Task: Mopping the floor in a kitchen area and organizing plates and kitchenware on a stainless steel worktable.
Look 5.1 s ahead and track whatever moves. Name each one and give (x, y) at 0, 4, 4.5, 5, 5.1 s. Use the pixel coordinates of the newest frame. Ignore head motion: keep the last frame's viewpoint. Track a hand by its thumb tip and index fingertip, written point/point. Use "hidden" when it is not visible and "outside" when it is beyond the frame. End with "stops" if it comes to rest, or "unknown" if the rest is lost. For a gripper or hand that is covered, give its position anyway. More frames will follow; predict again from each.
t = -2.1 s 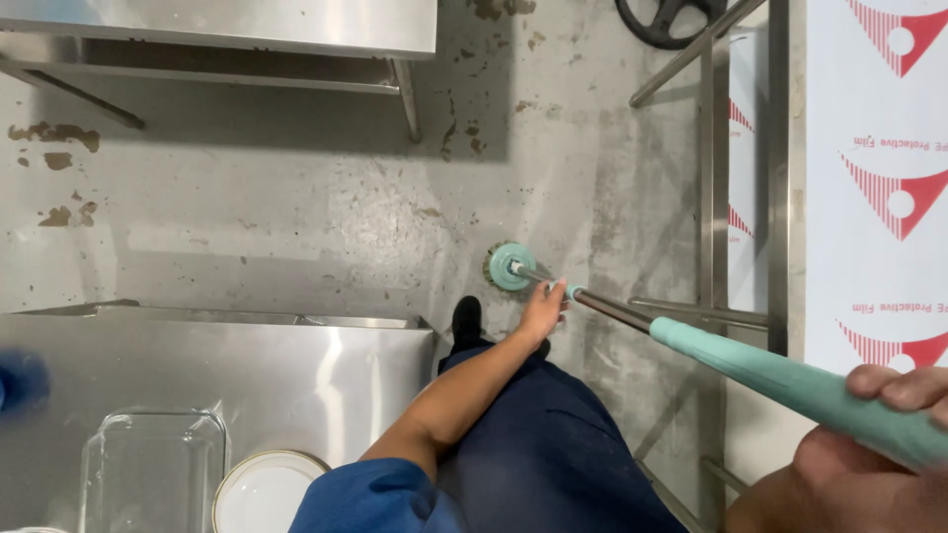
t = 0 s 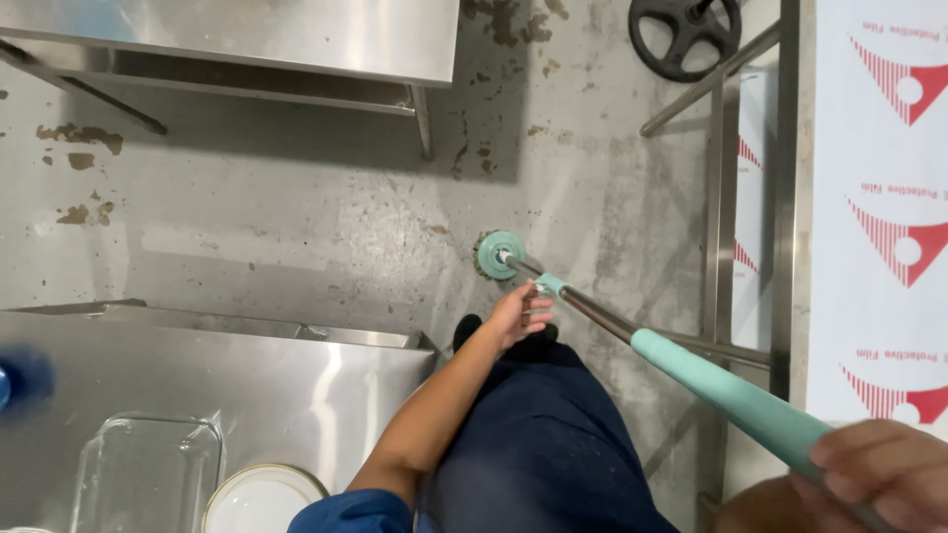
teal spin mop: (634, 338) hidden hidden outside outside
left hand: (527, 279)/(544, 292) outside outside outside outside

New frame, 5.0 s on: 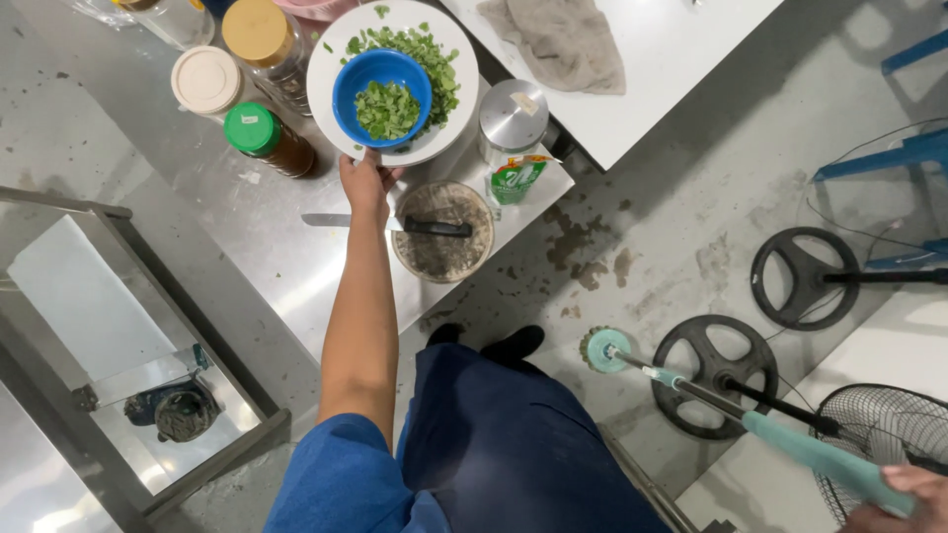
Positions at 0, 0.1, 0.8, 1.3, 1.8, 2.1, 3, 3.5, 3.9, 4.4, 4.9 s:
teal spin mop: (718, 403) (709, 397) (538, 286) (505, 243) stops
white plate with chopped greens and blue bowl: (393, 83) (393, 83) (398, 86) (398, 86) (398, 86) (401, 84) (364, 123) (325, 200) (314, 221) (326, 216) (382, 139)
large empty white plate: hidden hidden hidden hidden hidden hidden (412, 27) (406, 89) (422, 88) (442, 64) outside
left hand: (371, 143)/(365, 143) (370, 142)/(360, 145) (465, 273)/(464, 269) (352, 160)/(348, 160) (329, 122)/(331, 113) (335, 129)/(326, 122) (289, 173)/(294, 161) (252, 263)/(257, 246) (244, 289)/(253, 272) (256, 279)/(262, 261) (315, 188)/(318, 178)
right hand: (892, 491)/(891, 487) (883, 479)/(881, 472) (545, 285)/(557, 282) (505, 228)/(542, 203) (527, 63)/(533, 62) (477, 54)/(480, 55) (446, 91)/(448, 87) (469, 54)/(489, 38) (482, 47)/(482, 53) (502, 1)/(501, 9) outside

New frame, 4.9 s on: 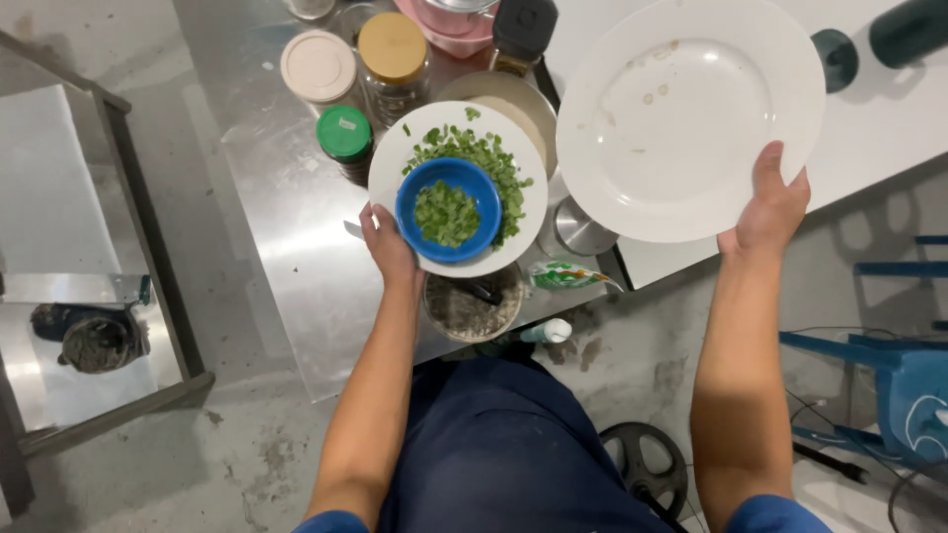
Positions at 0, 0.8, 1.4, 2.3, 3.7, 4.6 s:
large empty white plate: (690, 118) (513, 148) (507, 151) (489, 143) (499, 142) (497, 141)
left hand: (375, 209)/(379, 197) (410, 161)/(410, 152) (428, 174)/(434, 168) (423, 163)/(426, 160) (430, 169)/(421, 153) (427, 168)/(420, 154)
right hand: (771, 140)/(771, 120) (548, 216)/(522, 194) (515, 221)/(485, 213) (558, 147)/(573, 124) (581, 142)/(578, 134) (573, 146)/(582, 122)

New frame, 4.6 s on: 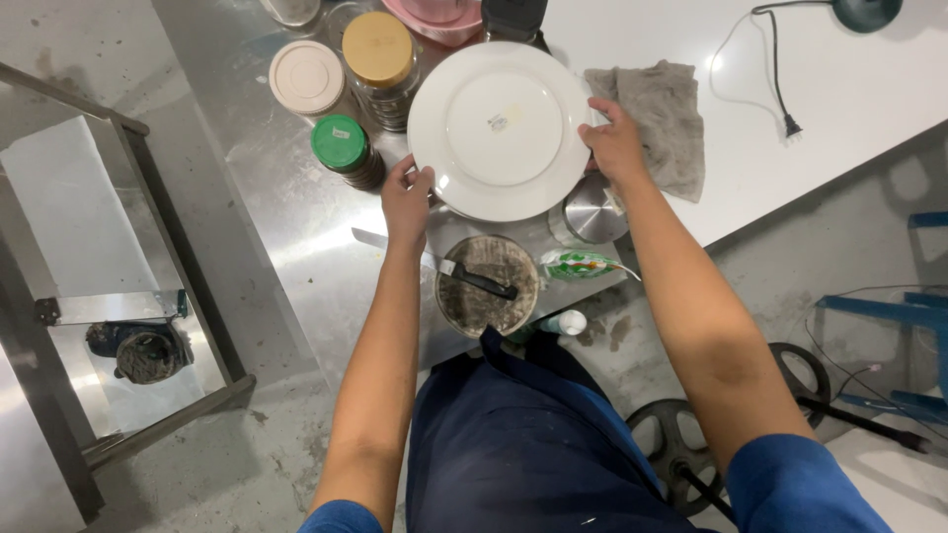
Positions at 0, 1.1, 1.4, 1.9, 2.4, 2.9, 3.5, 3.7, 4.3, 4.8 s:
teal spin mop: (550, 324) (550, 324) (550, 324) (550, 324) (546, 331) (580, 390) (578, 477) (574, 529) outside outside
left hand: (429, 169)/(421, 154) (412, 175)/(391, 154) (431, 225)/(420, 204) (460, 309)/(456, 288) (415, 429)/(411, 416) outside (279, 445)/(283, 439) (263, 453)/(265, 451) (244, 483)/(246, 476) (213, 529)/(217, 501)
right hand: (580, 128)/(589, 101) (602, 136)/(615, 112) (576, 258)/(587, 237) (561, 301)/(574, 282) (547, 329)/(575, 298) (619, 412)/(631, 412) outside outside outside outside

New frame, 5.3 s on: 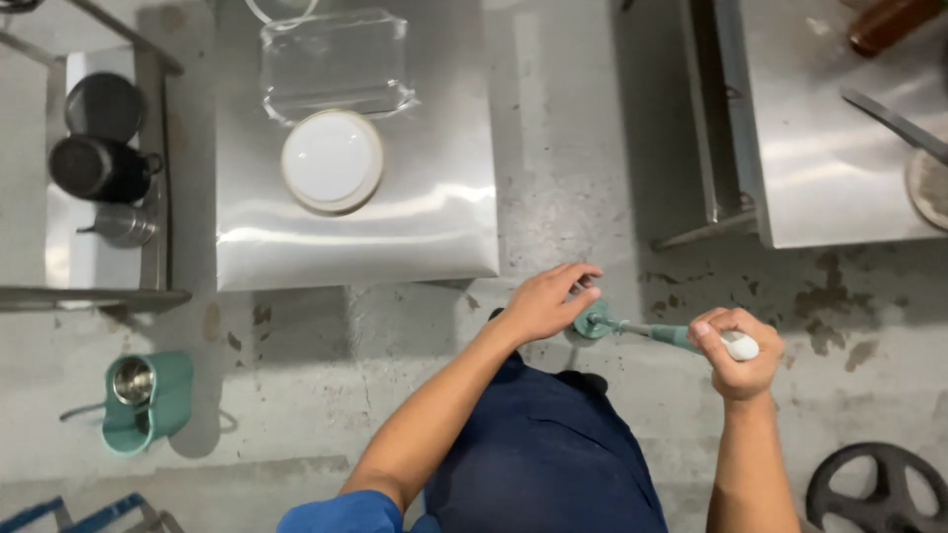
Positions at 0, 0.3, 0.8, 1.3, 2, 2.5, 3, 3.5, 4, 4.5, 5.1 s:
teal spin mop: (656, 332) (597, 315) (592, 313) (592, 304) stops
left hand: (596, 294)/(599, 274) (540, 273)/(540, 253) (514, 297)/(509, 280) (487, 327)/(480, 311) (483, 326)/(476, 310) stops
right hand: (701, 325)/(709, 338) (630, 302)/(635, 309) (614, 281)/(621, 286) (619, 255)/(628, 257) (623, 255)/(631, 256) stops

